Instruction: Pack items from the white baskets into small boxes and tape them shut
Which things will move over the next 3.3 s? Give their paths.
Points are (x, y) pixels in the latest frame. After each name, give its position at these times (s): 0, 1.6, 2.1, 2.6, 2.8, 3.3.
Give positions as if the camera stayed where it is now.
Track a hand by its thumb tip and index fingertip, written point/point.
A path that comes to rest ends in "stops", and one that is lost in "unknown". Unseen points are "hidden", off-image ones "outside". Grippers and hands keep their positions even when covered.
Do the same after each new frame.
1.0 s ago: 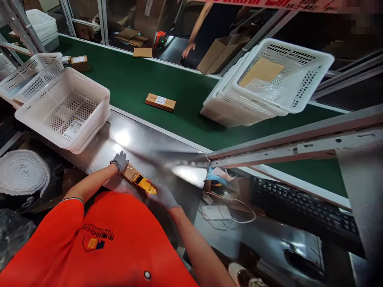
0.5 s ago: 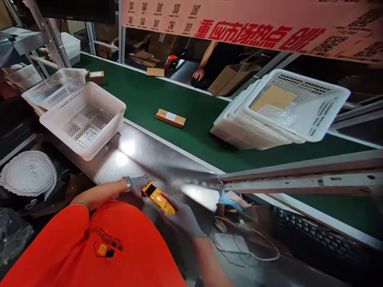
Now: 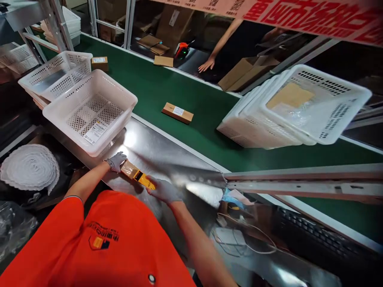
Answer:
yellow and black tape dispenser: (144, 180) (175, 183) stops
small narrow brown cardboard box: hidden (145, 173) (136, 171) (141, 168) (141, 169) (149, 179)
white printed shipping label: (96, 132) (96, 132) (96, 132) (100, 112) (127, 135) (147, 157)
right hand: (150, 190)/(147, 178) (143, 175)/(149, 172) (138, 176)/(140, 170) (147, 171)/(147, 167) (149, 167)/(143, 165) (156, 173)/(147, 171)

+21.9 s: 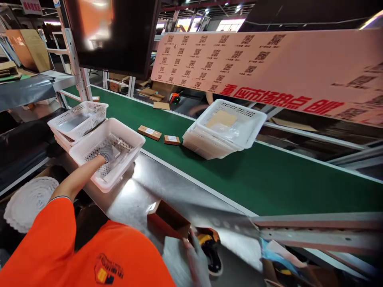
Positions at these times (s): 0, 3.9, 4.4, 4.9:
small white and pink product box: hidden (116, 152) (148, 209) (152, 222)
piece of bubble wrap: hidden (167, 192) (162, 200) (158, 204)

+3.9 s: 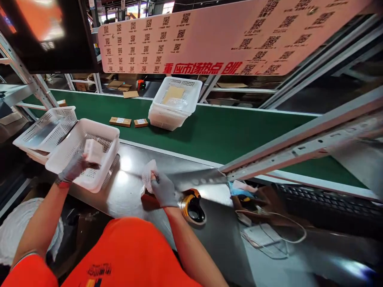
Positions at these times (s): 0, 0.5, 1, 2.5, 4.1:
brown folding cardboard carton: (150, 200) (150, 200) (150, 200) (150, 200) (159, 196)
small white and pink product box: (93, 153) (136, 195) (141, 205) (138, 202) (155, 194)
piece of bubble wrap: (150, 174) (145, 182) (143, 187) (139, 191) (155, 193)
left hand: (92, 155)/(98, 156) (136, 194)/(131, 179) (138, 210)/(140, 190) (136, 187)/(139, 204) (148, 193)/(146, 193)
right hand: (152, 175)/(149, 174) (147, 184)/(145, 193) (148, 190)/(143, 193) (147, 200)/(141, 200) (162, 200)/(158, 194)

